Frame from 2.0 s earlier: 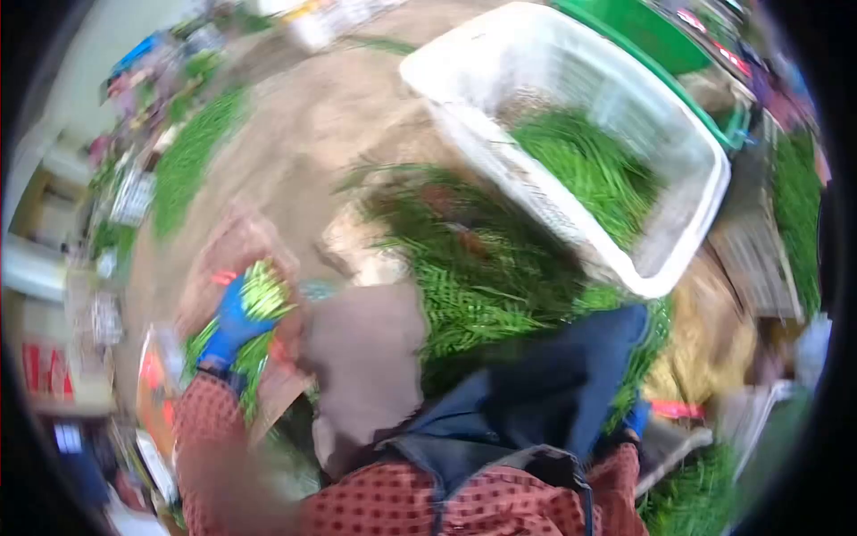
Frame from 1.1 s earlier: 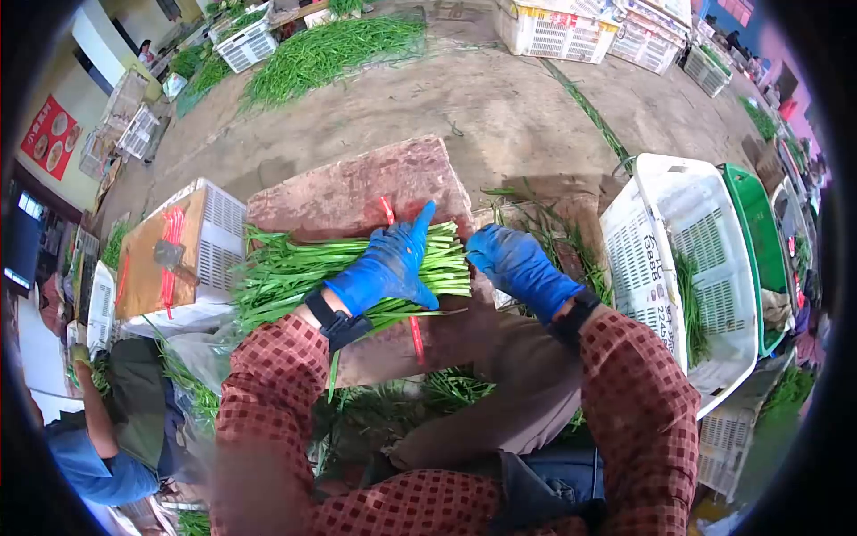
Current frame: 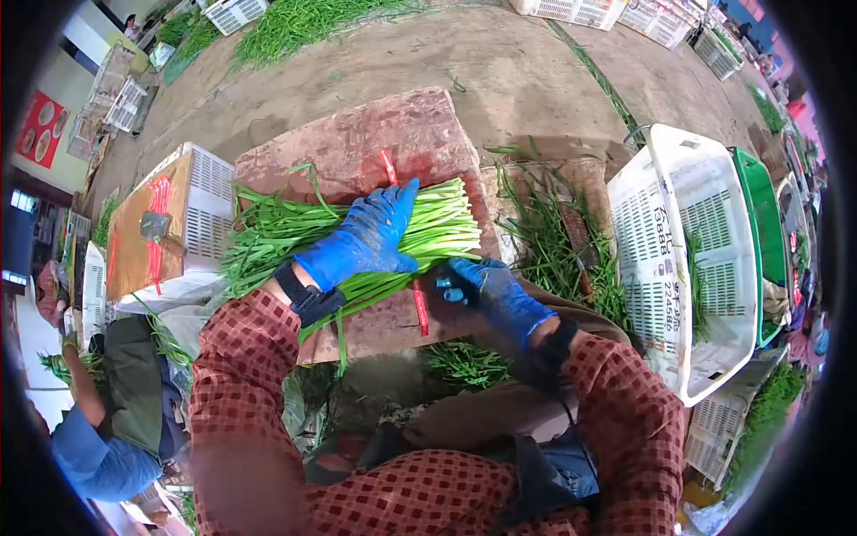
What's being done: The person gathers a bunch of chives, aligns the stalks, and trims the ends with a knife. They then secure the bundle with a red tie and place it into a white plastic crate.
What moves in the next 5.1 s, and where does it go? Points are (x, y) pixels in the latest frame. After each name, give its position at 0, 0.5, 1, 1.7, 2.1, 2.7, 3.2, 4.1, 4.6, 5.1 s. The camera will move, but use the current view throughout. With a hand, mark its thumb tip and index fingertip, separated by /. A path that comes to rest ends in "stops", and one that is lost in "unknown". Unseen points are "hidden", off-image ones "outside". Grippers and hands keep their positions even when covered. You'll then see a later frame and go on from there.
bunch of green chives: (351, 245) (343, 240) (343, 237) (345, 234) (335, 236) (344, 233) stops
left hand: (411, 264)/(411, 179) (408, 255)/(407, 181) (411, 257)/(413, 181) (415, 244)/(416, 179) (413, 263)/(400, 179) (402, 253)/(399, 199) (403, 247)/(397, 206) (399, 258)/(395, 186) (403, 265)/(400, 176) (408, 254)/(399, 194)
right hand: (453, 263)/(441, 266) (480, 248)/(474, 256) (511, 184)/(489, 169) (478, 156)/(452, 148) (426, 255)/(407, 167) (435, 248)/(433, 180) (440, 328)/(412, 294) (438, 228)/(444, 219) (461, 224)/(470, 223) (453, 189)/(455, 181)

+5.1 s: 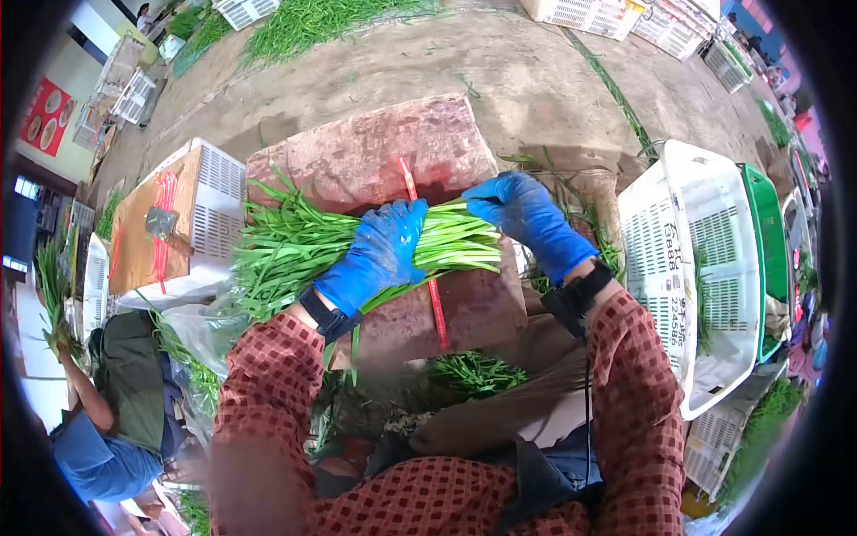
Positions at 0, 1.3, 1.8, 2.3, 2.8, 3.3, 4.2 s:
red tie strip: (433, 284) (433, 284) (433, 284) (433, 284) (433, 284) (423, 284) (423, 243)
left hand: (426, 266)/(420, 205) (415, 268)/(419, 203) (418, 272)/(421, 199) (416, 261)/(419, 212) (417, 263)/(419, 207) (417, 261)/(416, 217) (415, 228)/(417, 199)
right hand: (476, 202)/(477, 195) (480, 282)/(482, 280) (572, 279)/(578, 276) (547, 308)/(551, 298) (559, 280)/(561, 276) (442, 342)/(421, 324) (420, 219)/(411, 206)

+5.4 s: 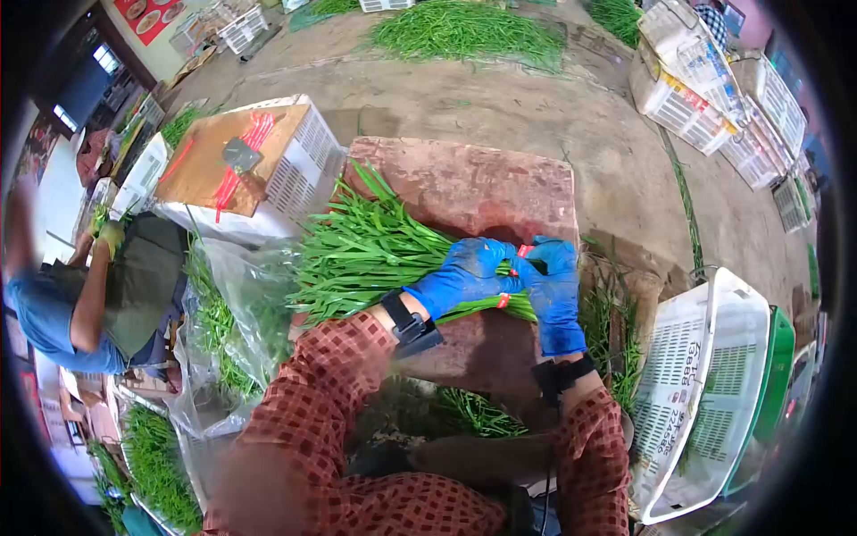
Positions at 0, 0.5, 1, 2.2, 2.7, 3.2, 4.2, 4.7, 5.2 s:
bunch of green chives: (422, 265) (421, 269) (419, 268) (449, 223) hidden hidden (705, 534) outside hidden
red tie strip: (510, 284) (510, 289) (514, 279) (552, 180) hidden hidden (730, 494) (702, 527) hidden
left hand: (518, 285)/(520, 265) (518, 282)/(518, 249) (519, 275)/(516, 259) (543, 261)/(541, 186) unknown
right hand: (520, 261)/(528, 254) (519, 257)/(521, 252) (524, 262)/(510, 229) (560, 217)/(567, 218) unknown

